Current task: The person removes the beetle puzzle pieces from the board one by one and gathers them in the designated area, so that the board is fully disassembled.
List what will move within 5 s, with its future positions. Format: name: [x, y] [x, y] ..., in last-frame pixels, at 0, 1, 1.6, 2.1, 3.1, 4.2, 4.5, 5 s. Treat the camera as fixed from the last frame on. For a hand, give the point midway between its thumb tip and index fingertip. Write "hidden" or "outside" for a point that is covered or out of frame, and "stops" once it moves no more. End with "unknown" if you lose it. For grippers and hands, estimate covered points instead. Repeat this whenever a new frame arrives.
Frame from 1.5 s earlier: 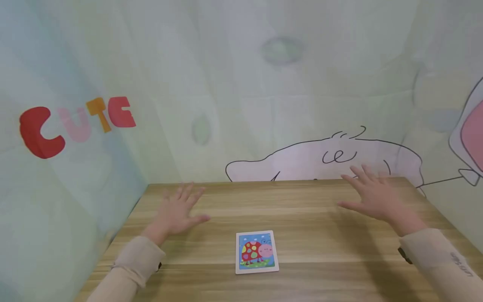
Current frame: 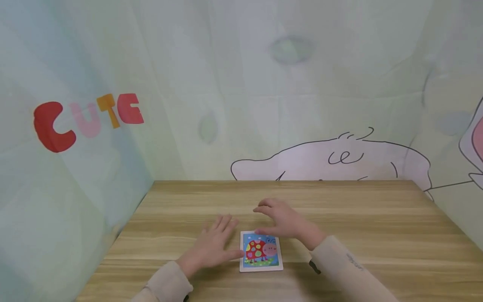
blue corner puzzle piece with yellow and red tab: [248, 239] [248, 239] [249, 238] [249, 238] [249, 237] [271, 223] [286, 220] [300, 223]
right hand: [245, 220] [237, 237] [239, 240] [240, 240] [239, 235] [263, 219] [279, 216] [292, 218]

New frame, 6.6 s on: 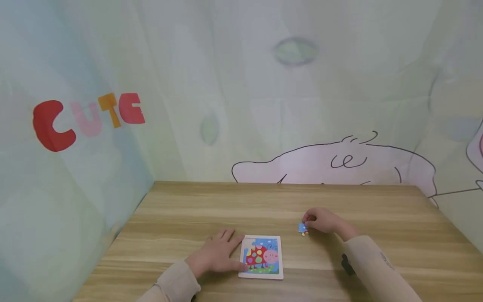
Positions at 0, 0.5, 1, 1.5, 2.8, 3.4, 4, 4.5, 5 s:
right hand: [295, 223] [293, 219] [266, 218] [250, 231] [247, 244] [247, 245] [248, 243] [248, 243] [252, 240]

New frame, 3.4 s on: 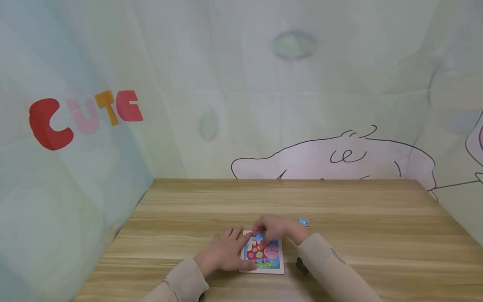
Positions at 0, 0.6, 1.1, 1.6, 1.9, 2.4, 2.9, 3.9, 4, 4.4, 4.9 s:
blue edge puzzle piece with red patch: [260, 238] [259, 237] [260, 236] [262, 235] [262, 235] [263, 234] [276, 227] [321, 221] stops
right hand: [247, 241] [248, 239] [248, 239] [252, 236] [252, 233] [253, 231] [266, 222] [308, 216] [310, 216] stops

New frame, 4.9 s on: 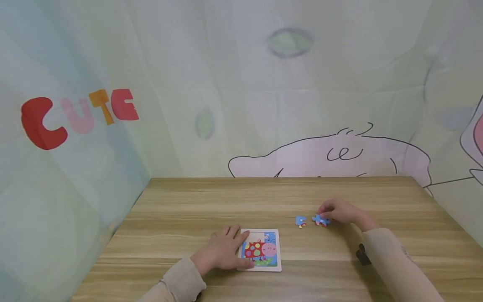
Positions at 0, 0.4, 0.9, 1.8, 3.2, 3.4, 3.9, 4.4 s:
right hand: [309, 216] [309, 216] [309, 215] [291, 208] [257, 236] [257, 238] [257, 240] [258, 242]

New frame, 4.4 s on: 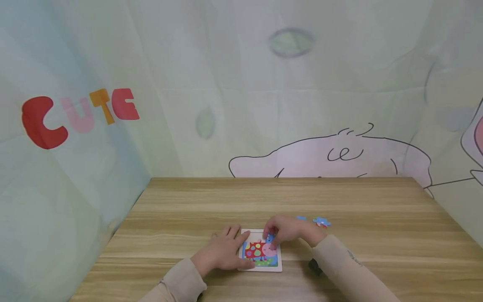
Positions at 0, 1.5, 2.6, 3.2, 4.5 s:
blue corner puzzle piece with antennae: [270, 238] [271, 235] [274, 234] [302, 222] [341, 224]
right hand: [259, 242] [260, 235] [262, 227] [290, 217] [328, 218]

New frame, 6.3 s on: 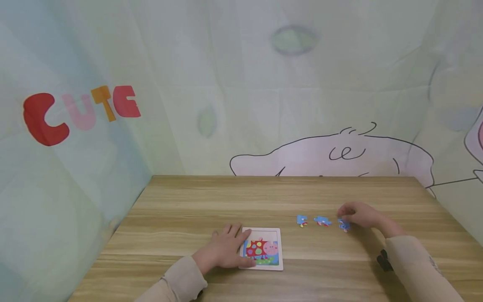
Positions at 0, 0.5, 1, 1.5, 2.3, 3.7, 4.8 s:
right hand: [330, 216] [310, 205] [280, 207] [258, 217] [239, 238] [241, 246] [242, 244]

